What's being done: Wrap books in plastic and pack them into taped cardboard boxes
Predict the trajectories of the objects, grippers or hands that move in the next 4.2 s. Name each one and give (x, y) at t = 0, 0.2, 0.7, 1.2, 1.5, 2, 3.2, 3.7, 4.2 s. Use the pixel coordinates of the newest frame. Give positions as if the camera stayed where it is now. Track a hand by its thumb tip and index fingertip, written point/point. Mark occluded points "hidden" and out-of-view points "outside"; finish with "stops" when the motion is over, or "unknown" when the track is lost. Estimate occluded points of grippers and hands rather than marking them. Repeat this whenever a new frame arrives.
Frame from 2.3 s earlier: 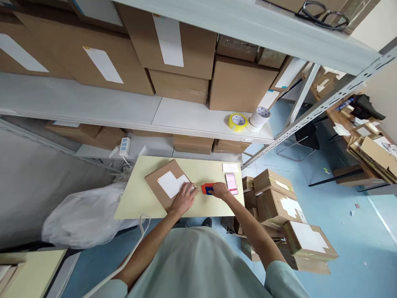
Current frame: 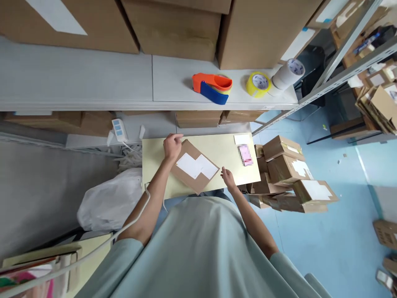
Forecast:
small cardboard box with white labels: (194, 166) (194, 167) (201, 160) (205, 164) (205, 164) (205, 163) (213, 155) (207, 154) (207, 154)
left hand: (178, 139)/(182, 135) (184, 139)/(182, 138) (182, 142)/(180, 152) (185, 163)/(184, 168) (189, 162)/(185, 167) (181, 159)/(184, 167) (212, 146)/(211, 139) (238, 145)/(232, 136) (237, 145)/(235, 136)
right hand: (222, 164)/(219, 170) (221, 167)/(214, 171) (230, 166)/(222, 167) (228, 163)/(225, 167) (217, 164)/(227, 163) (224, 165)/(226, 173) (245, 151)/(242, 148) (246, 141)/(245, 141) (247, 138)/(246, 141)

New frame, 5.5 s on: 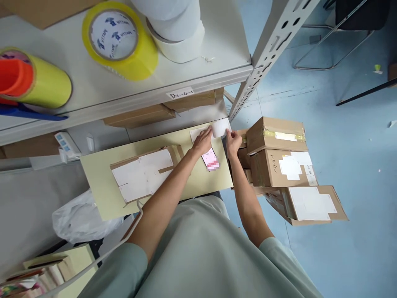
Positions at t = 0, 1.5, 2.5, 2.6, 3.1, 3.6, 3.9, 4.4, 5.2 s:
white adhesive label: (220, 127) (187, 185) outside outside outside outside outside outside (36, 259)
left hand: (209, 141)/(214, 130) (163, 199)/(173, 190) outside/(18, 258) outside/(3, 265) outside outside outside/(3, 264) outside/(45, 260) outside/(69, 264)
right hand: (229, 128)/(227, 133) (206, 190)/(209, 190) outside/(17, 292) outside/(0, 297) outside outside/(1, 275) outside/(27, 265) (51, 238)/(72, 238) (99, 219)/(113, 218)

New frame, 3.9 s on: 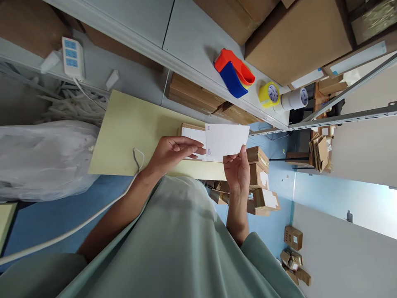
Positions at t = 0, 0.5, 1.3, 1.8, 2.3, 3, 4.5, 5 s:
white adhesive label: (226, 140) (235, 145) (243, 147) (238, 149) (229, 156) (220, 154) (195, 142) (215, 146)
left hand: (200, 148)/(202, 146) (223, 155)/(217, 156) (241, 162)/(231, 162) (242, 163)/(233, 164) (235, 165)/(230, 166) (221, 161)/(214, 158) (146, 102)/(128, 83) (215, 148)/(202, 146)
right hand: (244, 141)/(239, 149) (248, 144)/(246, 149) (254, 147)/(252, 151) (245, 151)/(240, 157) (233, 166)/(233, 164) (221, 159)/(220, 164) (209, 143)/(206, 152) (212, 157)/(209, 156)

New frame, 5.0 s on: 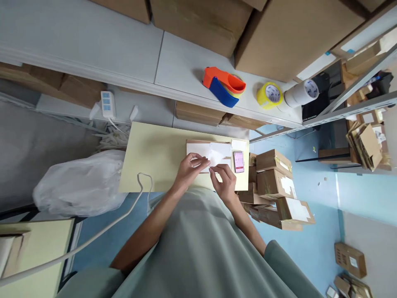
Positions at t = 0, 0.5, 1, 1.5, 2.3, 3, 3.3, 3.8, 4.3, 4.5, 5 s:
left hand: (212, 161)/(201, 160) (210, 163)/(204, 163) (210, 161)/(204, 163) (205, 164)/(199, 166) (199, 155)/(198, 157) (200, 156)/(196, 152) (215, 167)/(211, 154) (211, 164)/(203, 151) (209, 166)/(199, 155) (210, 166)/(198, 155) (181, 168)/(177, 165)
right hand: (211, 170)/(208, 169) (222, 170)/(219, 170) (228, 164)/(226, 168) (226, 167)/(225, 171) (222, 157)/(220, 160) (220, 160)/(220, 159) (209, 168)/(210, 154) (210, 168)/(213, 155) (212, 168)/(214, 154) (219, 171)/(223, 158) (225, 175)/(230, 162)

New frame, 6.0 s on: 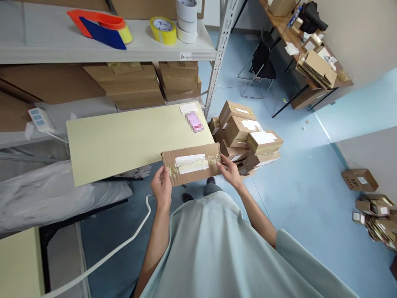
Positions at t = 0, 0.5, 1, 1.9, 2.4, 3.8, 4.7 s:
small cardboard box with white labels: (192, 164) (235, 138) (272, 112) (265, 120) (268, 120) (237, 145) hidden
left hand: (166, 168)/(166, 167) (211, 142)/(204, 138) (252, 126)/(246, 120) (248, 139)/(243, 133) (248, 140)/(243, 134) (112, 217)/(113, 211) outside
right hand: (217, 162)/(218, 153) (255, 142)/(252, 135) (282, 120)/(278, 119) (270, 130)/(267, 127) (273, 128)/(267, 126) (155, 161)/(152, 154) outside

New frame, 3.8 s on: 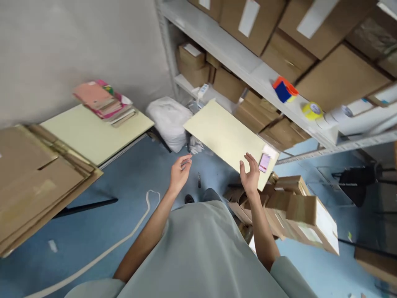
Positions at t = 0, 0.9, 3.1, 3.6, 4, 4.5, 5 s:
stack of small peach books: (94, 97) (94, 97) (60, 118) (72, 128) stops
pink illustrated book: (120, 103) (120, 103) (120, 103) (120, 103) (115, 110) (129, 120) (154, 110)
left hand: (191, 160)/(192, 157) (92, 109)/(97, 115) (41, 113)/(63, 127) (73, 129)/(65, 129) (95, 114)/(92, 110) (110, 120)/(101, 120) (134, 98)/(140, 109)
right hand: (242, 162)/(242, 156) (144, 94)/(142, 96) (41, 112)/(59, 117) (68, 126)/(69, 122) (104, 103)/(102, 99) (132, 114)/(133, 113) (158, 102)/(162, 107)

